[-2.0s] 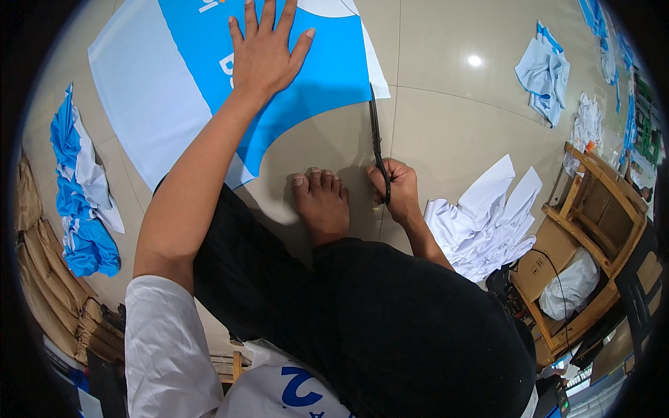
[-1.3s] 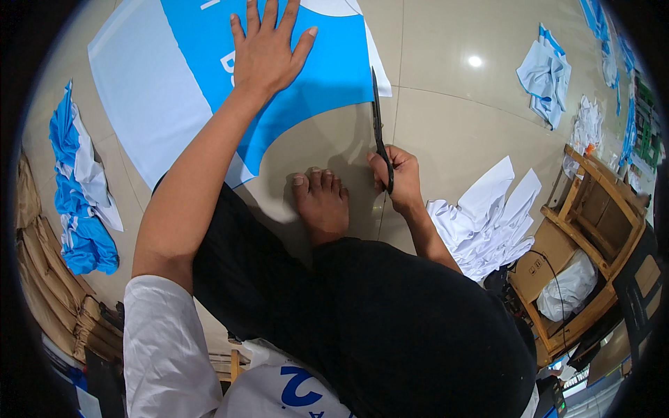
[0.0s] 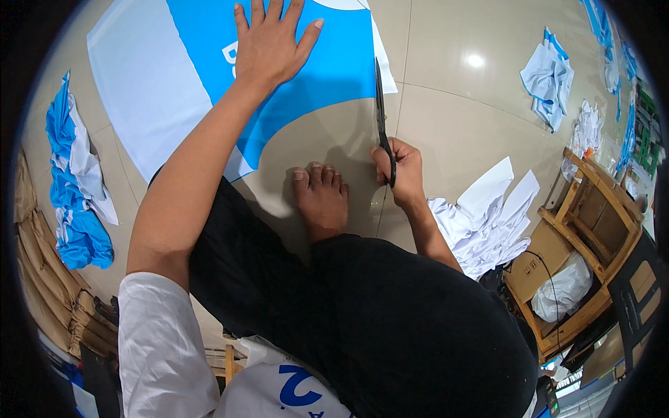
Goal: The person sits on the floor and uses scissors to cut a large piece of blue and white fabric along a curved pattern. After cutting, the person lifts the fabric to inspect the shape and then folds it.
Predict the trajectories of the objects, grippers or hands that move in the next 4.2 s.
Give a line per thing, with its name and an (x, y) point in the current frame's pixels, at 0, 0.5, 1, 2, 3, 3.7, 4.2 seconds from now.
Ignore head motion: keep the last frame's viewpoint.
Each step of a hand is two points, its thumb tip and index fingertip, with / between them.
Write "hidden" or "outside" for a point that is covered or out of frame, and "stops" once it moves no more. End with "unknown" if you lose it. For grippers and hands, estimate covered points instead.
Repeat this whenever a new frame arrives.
black scissors: (383, 130) (381, 124) (382, 126) (382, 117) (383, 104) (382, 97) (382, 93)
right hand: (373, 149)/(382, 163) (371, 143)/(379, 158) (371, 145)/(378, 160) (371, 135)/(379, 151) (371, 123)/(379, 138) (371, 116)/(377, 130) (369, 111)/(376, 126)

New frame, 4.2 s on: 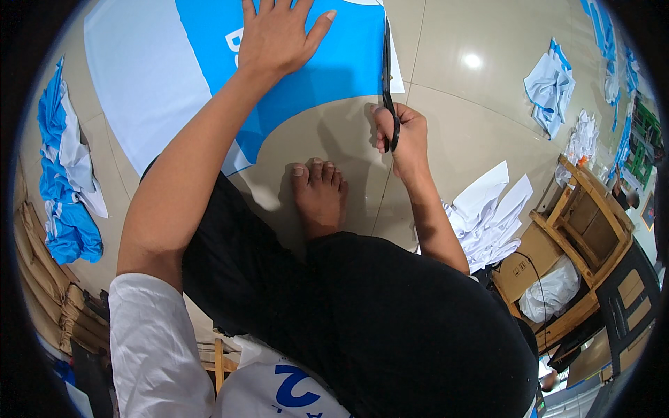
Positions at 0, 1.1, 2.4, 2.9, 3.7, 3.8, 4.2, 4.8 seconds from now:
black scissors: (387, 91) (389, 76) (387, 71) (385, 73) (449, 153) (446, 136) (451, 133) (393, 104)
blue and white printed fabric panel: hidden hidden (230, 49) (230, 50) (224, 19) (225, 17) (197, 27) (190, 23)
right hand: (373, 109)/(378, 124) (373, 95)/(379, 108) (372, 90)/(379, 102) (371, 92)/(378, 103) (431, 158)/(431, 173) (429, 145)/(434, 159) (437, 145)/(444, 158) (379, 124)/(388, 150)

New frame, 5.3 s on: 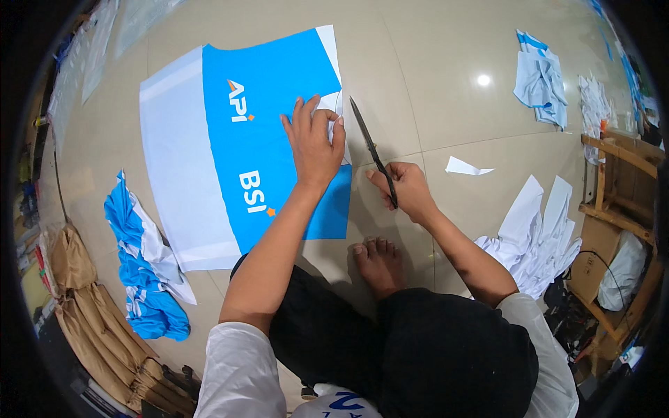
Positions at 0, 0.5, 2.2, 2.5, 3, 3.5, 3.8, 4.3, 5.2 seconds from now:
black scissors: (375, 155) (361, 130) (363, 134) (361, 124) (358, 120) (359, 121) (357, 116) (352, 109) (352, 105)
right hand: (368, 172)/(388, 190) (355, 147)/(373, 163) (360, 153)/(372, 162) (357, 142)/(370, 154) (355, 138)/(366, 148) (356, 140)/(366, 148) (353, 132)/(363, 144) (347, 124)/(358, 137) (347, 121)/(357, 133)

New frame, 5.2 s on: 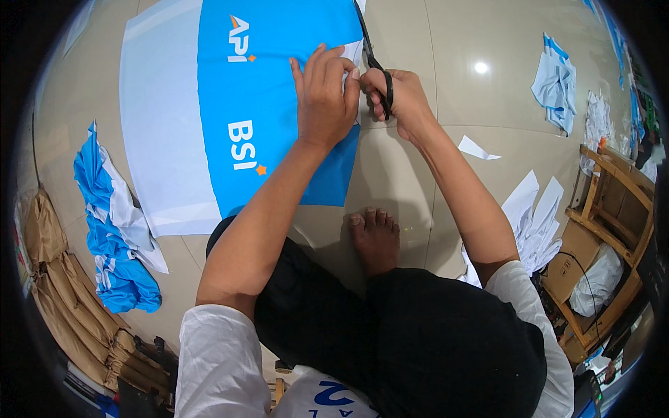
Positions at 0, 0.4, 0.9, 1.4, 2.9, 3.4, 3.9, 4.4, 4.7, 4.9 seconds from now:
black scissors: (372, 62) (371, 60) (371, 55) (371, 50) (368, 38) (366, 31) (366, 27) (368, 25) stops

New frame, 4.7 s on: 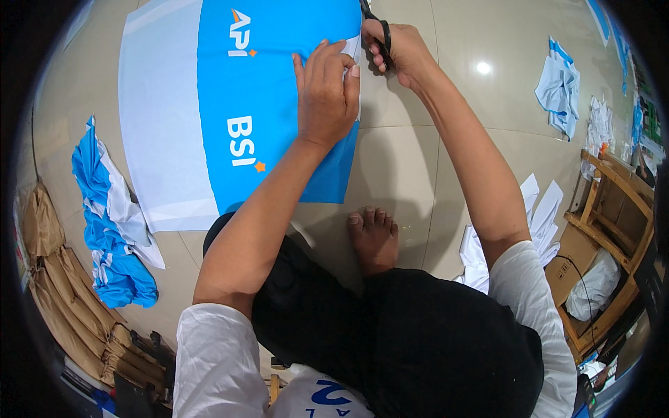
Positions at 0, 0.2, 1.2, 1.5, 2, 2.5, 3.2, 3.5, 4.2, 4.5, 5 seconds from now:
black scissors: (371, 19) (370, 19) (373, 17) (374, 17) outside (508, 96) (481, 181) (427, 175) (419, 170) (415, 162) (411, 156)
blue and white printed fabric panel: (238, 90) (239, 90) (239, 89) (239, 90) (239, 90) (252, 79) (288, 58) (275, 42) (279, 66) (279, 77) (279, 83)
left hand: (352, 69)/(351, 63) (352, 69)/(350, 63) (352, 69)/(351, 63) (353, 70)/(350, 63) (329, 55)/(316, 34) (337, 52)/(314, 18) (260, 32)/(224, 14) (266, 26)/(236, 4) (371, 121)/(372, 113) stops
right hand: (359, 31)/(371, 43) (357, 30)/(370, 42) (358, 22)/(371, 38) (358, 24)/(372, 38) outside (498, 104)/(505, 118) (467, 192)/(468, 208) (418, 196)/(429, 210) (413, 189)/(434, 202) (410, 182)/(433, 195) (406, 176)/(425, 191)

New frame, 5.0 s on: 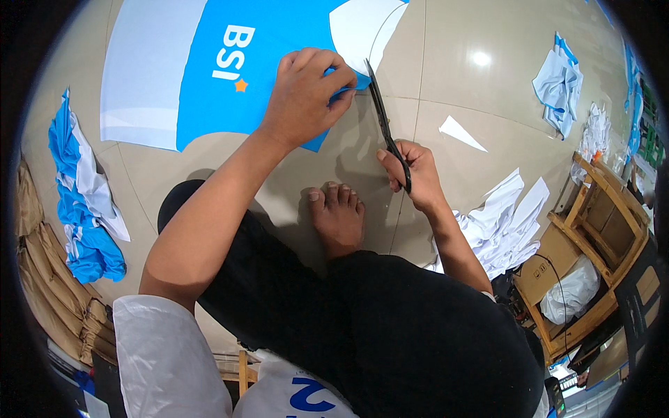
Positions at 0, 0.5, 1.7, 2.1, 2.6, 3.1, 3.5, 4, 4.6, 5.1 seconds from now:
black scissors: (386, 131) (386, 130) (409, 113) (408, 106) (413, 101) stops
left hand: (347, 91)/(348, 82) (347, 90)/(349, 82) (346, 90)/(347, 82) (346, 91)/(348, 85) (349, 91)/(349, 84) (349, 91)/(349, 84) (348, 90)/(349, 82) (347, 89)/(347, 83) (348, 106)/(343, 91) (345, 102)/(343, 96)
right hand: (378, 152)/(398, 171) (380, 154)/(395, 171) (413, 138)/(433, 149) (418, 130)/(439, 137) (427, 124)/(443, 130) (424, 123)/(443, 129) stops

